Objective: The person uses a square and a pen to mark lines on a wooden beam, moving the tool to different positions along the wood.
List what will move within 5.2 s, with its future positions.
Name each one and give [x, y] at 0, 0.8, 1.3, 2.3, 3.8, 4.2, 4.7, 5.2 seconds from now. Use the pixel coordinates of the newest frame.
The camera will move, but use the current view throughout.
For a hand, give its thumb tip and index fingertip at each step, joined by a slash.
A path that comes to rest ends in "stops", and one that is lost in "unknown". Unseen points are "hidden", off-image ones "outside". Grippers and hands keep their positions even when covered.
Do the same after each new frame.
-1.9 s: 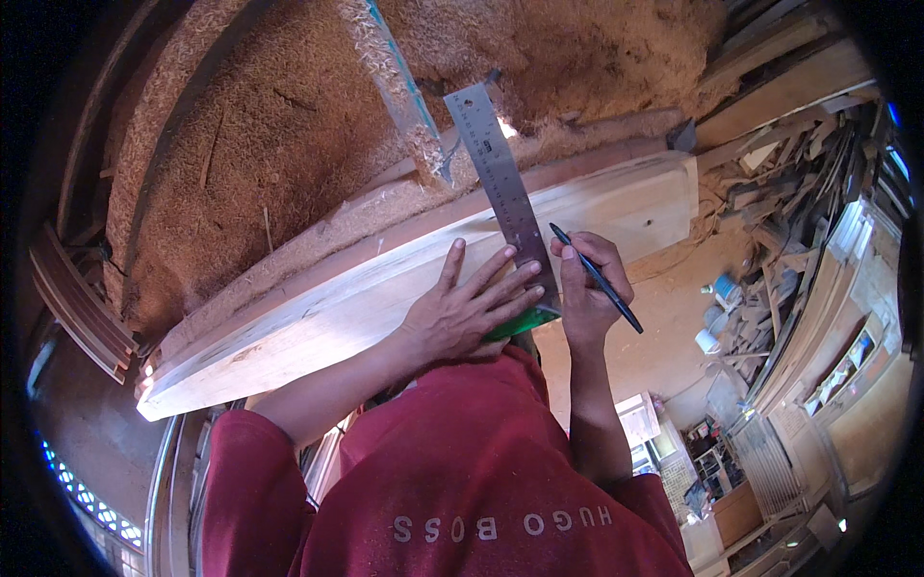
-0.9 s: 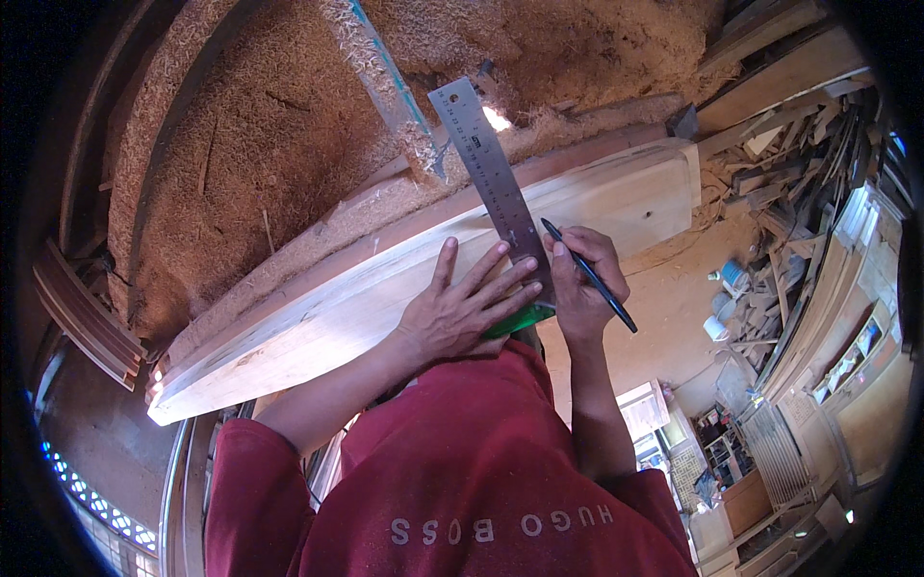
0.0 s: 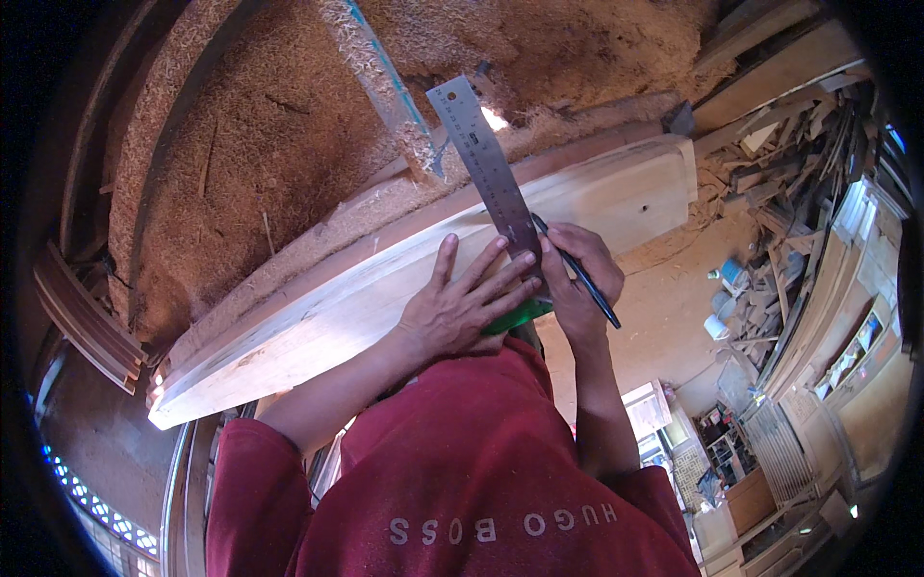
steel try square with green handle: [497, 192] [503, 196] [324, 288] [249, 353] [267, 321] [271, 319] stops
black pen: [576, 270] [655, 258] [518, 317] [438, 336] [312, 397] [292, 387] stops
left hand: [507, 341]/[536, 282] [496, 334]/[526, 284] [359, 375]/[344, 354] [307, 405]/[285, 394] [297, 407]/[284, 372] stops
right hand: [547, 245]/[556, 235] [613, 232]/[619, 220] [479, 309]/[485, 294] [413, 341]/[405, 326] [305, 385]/[297, 379] [279, 368]/[278, 363] stops

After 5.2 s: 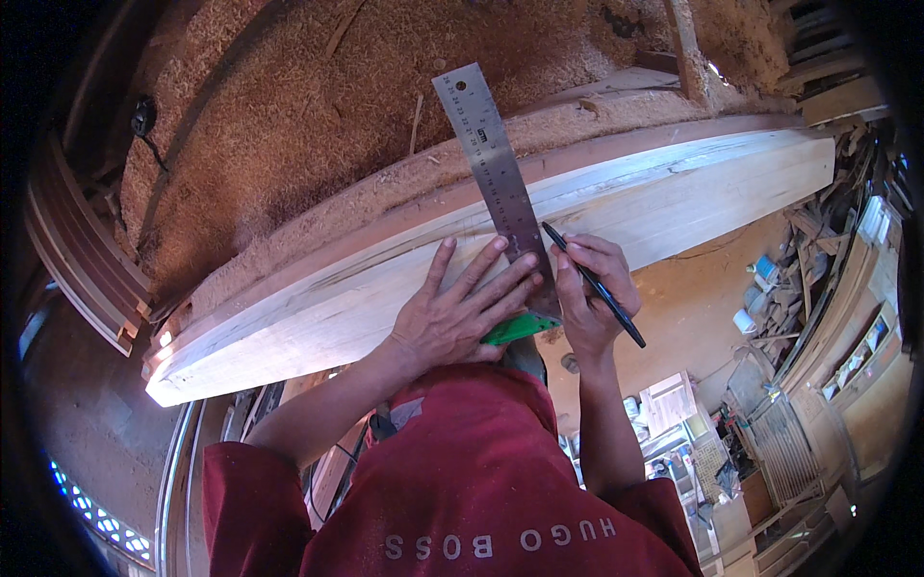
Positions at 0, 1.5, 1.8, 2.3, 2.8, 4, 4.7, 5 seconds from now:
steel try square with green handle: [507, 196] [494, 202] [494, 200] hidden hidden [450, 214] stops
black pen: [593, 284] [624, 272] [600, 286] [594, 284] [590, 283] [619, 280] [548, 298] [541, 299]
right hand: [559, 257]/[569, 247] [585, 244]/[596, 233] [563, 259]/[574, 247] [557, 255]/[568, 246] [552, 255]/[566, 245] [575, 248]/[587, 236] [508, 272]/[519, 262] [502, 271]/[513, 262]

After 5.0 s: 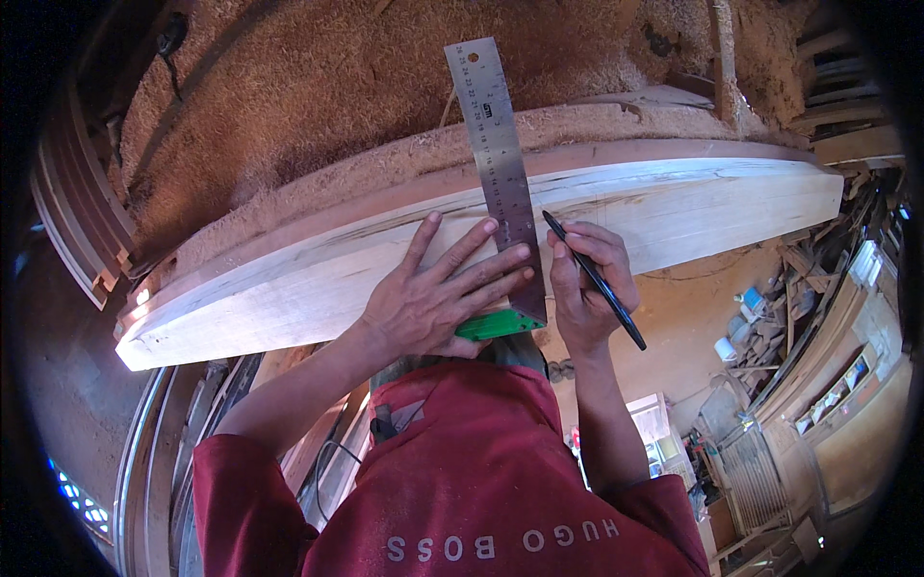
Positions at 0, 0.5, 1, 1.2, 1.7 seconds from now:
black pen: [595, 278] [591, 278] [590, 315] [600, 261] [629, 275]
right hand: [556, 245]/[571, 237] [555, 245]/[565, 236] [558, 281]/[565, 273] [556, 253]/[561, 241] [590, 240]/[605, 228]

